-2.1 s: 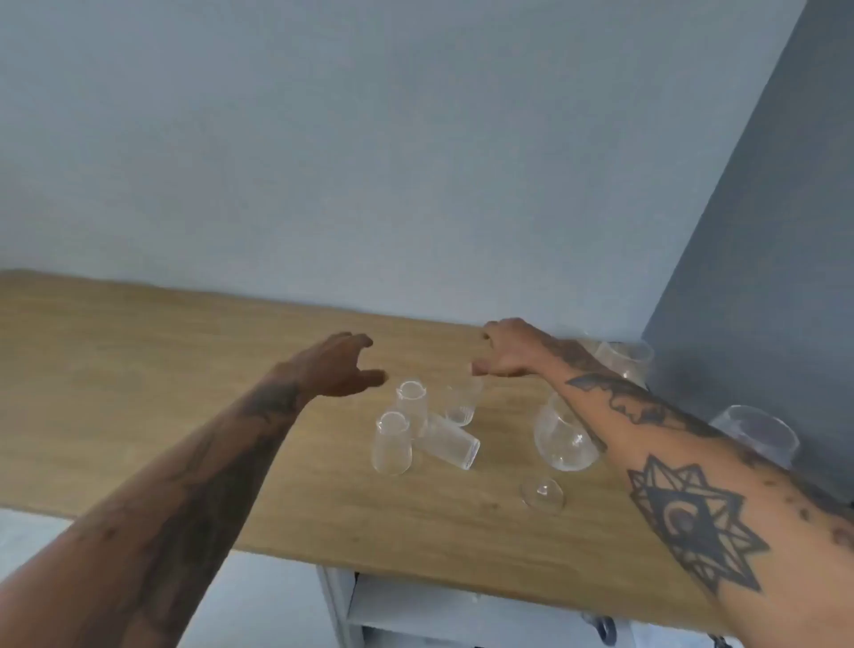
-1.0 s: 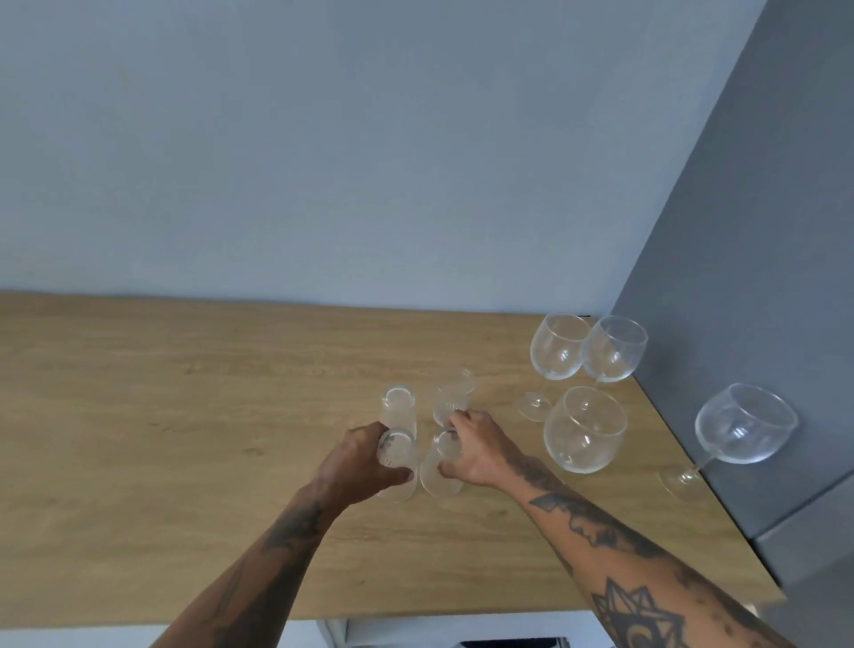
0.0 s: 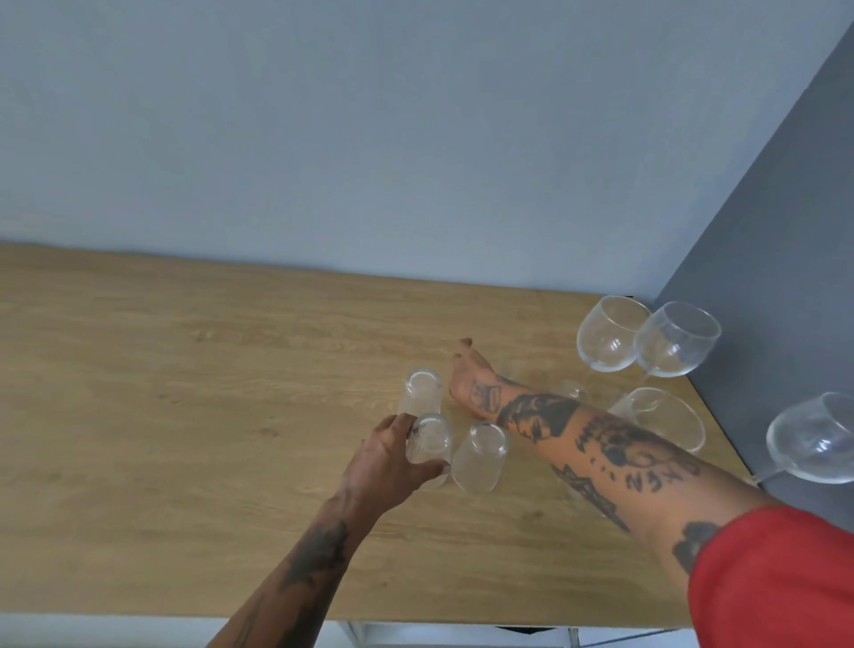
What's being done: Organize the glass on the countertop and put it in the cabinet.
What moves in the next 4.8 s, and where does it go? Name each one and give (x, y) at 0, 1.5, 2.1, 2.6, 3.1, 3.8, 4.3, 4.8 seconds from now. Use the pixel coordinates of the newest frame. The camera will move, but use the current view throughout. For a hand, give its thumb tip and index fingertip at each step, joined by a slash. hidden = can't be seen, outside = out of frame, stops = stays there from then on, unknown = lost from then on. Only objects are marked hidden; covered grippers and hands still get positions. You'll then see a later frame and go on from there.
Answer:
clear ribbed tumbler: (431, 446) (428, 448) (496, 468) stops
clear ribbed tumbler: (422, 393) (422, 392) (487, 411) (487, 411) (487, 411) (487, 411) hidden hidden
clear ribbed tumbler: hidden (474, 394) (507, 404) stops
clear wine glass: (657, 424) (657, 424) (657, 424) (624, 447) (544, 431) (517, 431) stops
clear wine glass: (811, 444) (811, 444) (811, 444) (792, 444) (622, 431) (586, 429) stops
clear wine glass: (610, 339) (610, 339) (610, 339) (610, 339) (610, 339) (615, 341) (544, 348) (542, 359)
clear wine glass: (674, 345) (674, 345) (674, 345) (674, 345) (674, 345) (676, 348) (615, 352) (608, 364)
left hand: (448, 464)/(421, 422) (440, 473)/(424, 379) (642, 394)/(611, 321) (701, 471)/(650, 382) (637, 455)/(595, 371) (664, 330)/(627, 277) (587, 347)/(545, 308) (587, 349)/(530, 299)
right hand: (475, 387)/(474, 378) (474, 474)/(488, 382) (841, 379)/(851, 330) (789, 438)/(802, 401) (656, 442)/(652, 380) (705, 323)/(715, 303) (636, 339)/(640, 322) (646, 336)/(658, 316)

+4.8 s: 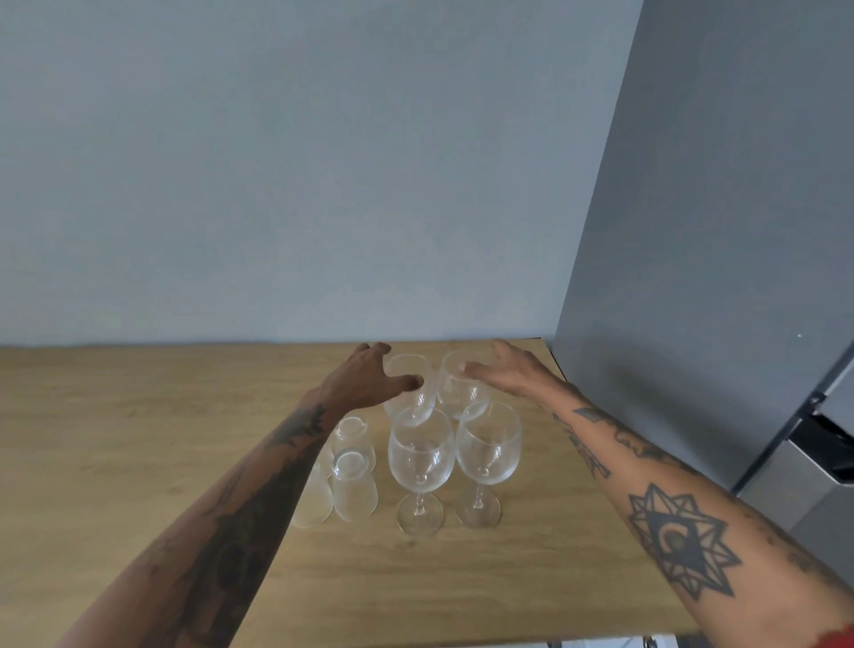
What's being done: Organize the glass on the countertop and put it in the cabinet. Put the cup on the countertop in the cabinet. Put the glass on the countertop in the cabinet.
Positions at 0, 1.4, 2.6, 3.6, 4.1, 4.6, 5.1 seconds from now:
clear ribbed tumbler: (315, 497) (315, 497) (315, 497) (315, 497) (315, 497) (315, 497) (306, 479)
clear ribbed tumbler: (354, 486) (354, 486) (354, 486) (354, 486) (354, 486) (354, 486) (341, 473)
dark grey mug: hidden (554, 624) (567, 622) (560, 608) stops
cream mug: hidden (433, 604) (541, 566) stops
small white cup: hidden (470, 548) (470, 548) (541, 528) hidden hidden hidden
left hand: (418, 379)/(383, 345) (436, 632)/(394, 587) (533, 581)/(521, 549) (523, 518)/(520, 524) outside outside (317, 500)/(291, 453)
right hand: (464, 364)/(492, 347) outside outside (565, 645)/(565, 640) outside (333, 587)/(364, 529) (328, 500)/(351, 458)

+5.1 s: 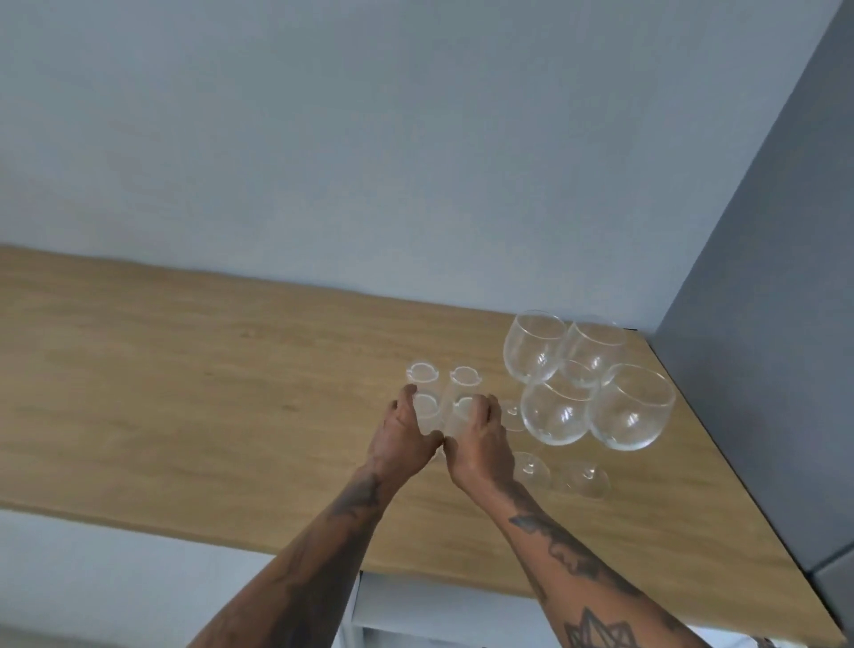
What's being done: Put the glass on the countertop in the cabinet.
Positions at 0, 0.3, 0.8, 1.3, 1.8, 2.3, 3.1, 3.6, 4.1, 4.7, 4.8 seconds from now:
clear ribbed tumbler: (426, 417) (423, 444) (464, 642) outside (417, 538) hidden hidden hidden (420, 532) stops
clear ribbed tumbler: (462, 417) (467, 440) (532, 613) (496, 644) (460, 537) hidden hidden hidden (460, 534) stops
clear ribbed tumbler: (423, 379) (423, 379) (423, 379) (423, 379) (423, 379) (423, 379) (421, 392) (410, 420) outside (408, 574) (408, 571)
clear ribbed tumbler: (464, 382) (464, 382) (464, 382) (464, 382) (464, 382) (464, 382) (462, 390) (464, 423) outside (455, 570) (456, 573)
left hand: (435, 439)/(410, 390) (437, 465)/(412, 422) outside/(444, 571) outside/(425, 615) (429, 548)/(406, 517) (427, 598)/(415, 566) (438, 395)/(401, 353) (435, 427)/(401, 396) outside (423, 586)/(399, 562) (424, 583)/(399, 560)
right hand: (446, 441)/(470, 405) (454, 450)/(481, 412) (509, 625)/(534, 545) outside/(504, 605) (452, 541)/(470, 516) (466, 590)/(479, 560) (448, 394)/(483, 364) (444, 432)/(481, 399) outside (440, 585)/(465, 556) (441, 586)/(465, 557)

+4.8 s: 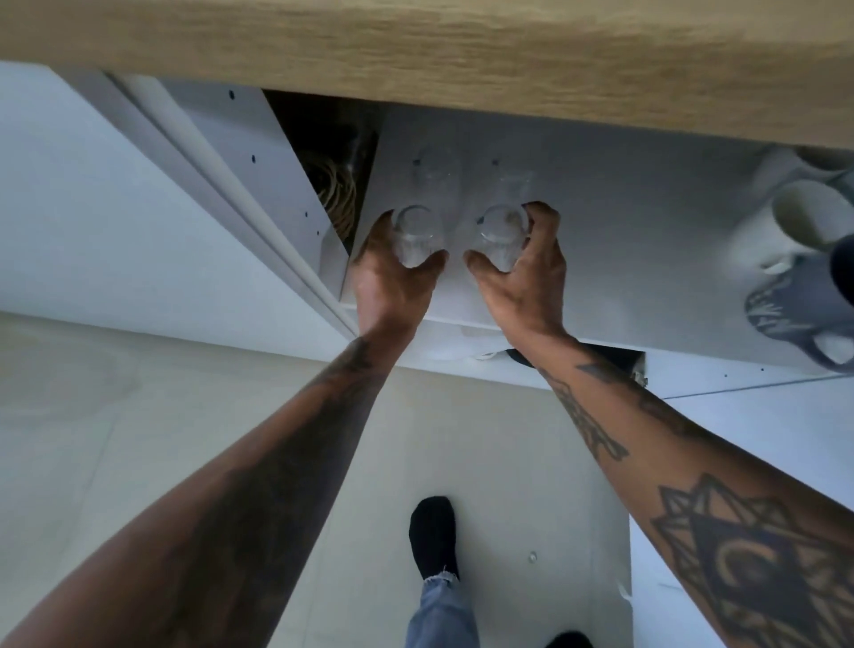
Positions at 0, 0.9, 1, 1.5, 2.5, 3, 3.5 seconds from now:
clear ribbed tumbler: (419, 236) (441, 244) stops
clear ribbed tumbler: (502, 236) (527, 256) stops

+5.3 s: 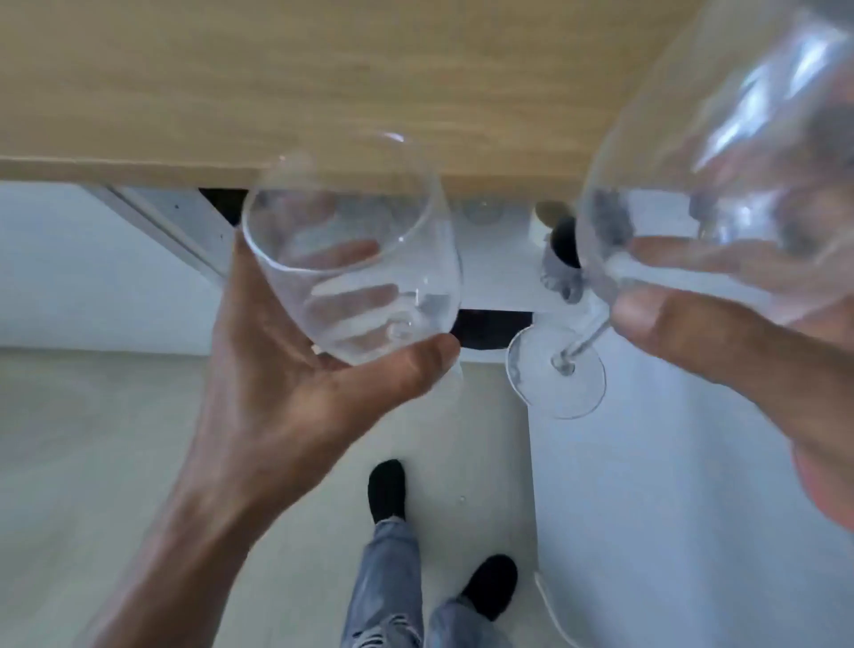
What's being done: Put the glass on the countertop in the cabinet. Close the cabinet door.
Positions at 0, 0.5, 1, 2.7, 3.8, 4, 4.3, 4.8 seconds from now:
clear wine glass: (363, 267) (425, 225) (433, 206) (418, 217) (418, 217) (418, 217) hidden hidden
clear wine glass: hidden (528, 216) (511, 208) (489, 220) (489, 220) (489, 220) hidden hidden
white cabinet door: (681, 481) (681, 481) (681, 481) outside (328, 518) (272, 410) (243, 296) (279, 233)
left hand: (451, 358)/(351, 214) (458, 264)/(401, 205) (460, 234)/(402, 179) outside (114, 485)/(159, 414) (109, 415)/(146, 345) (146, 351)/(158, 280) (167, 310)/(171, 222)

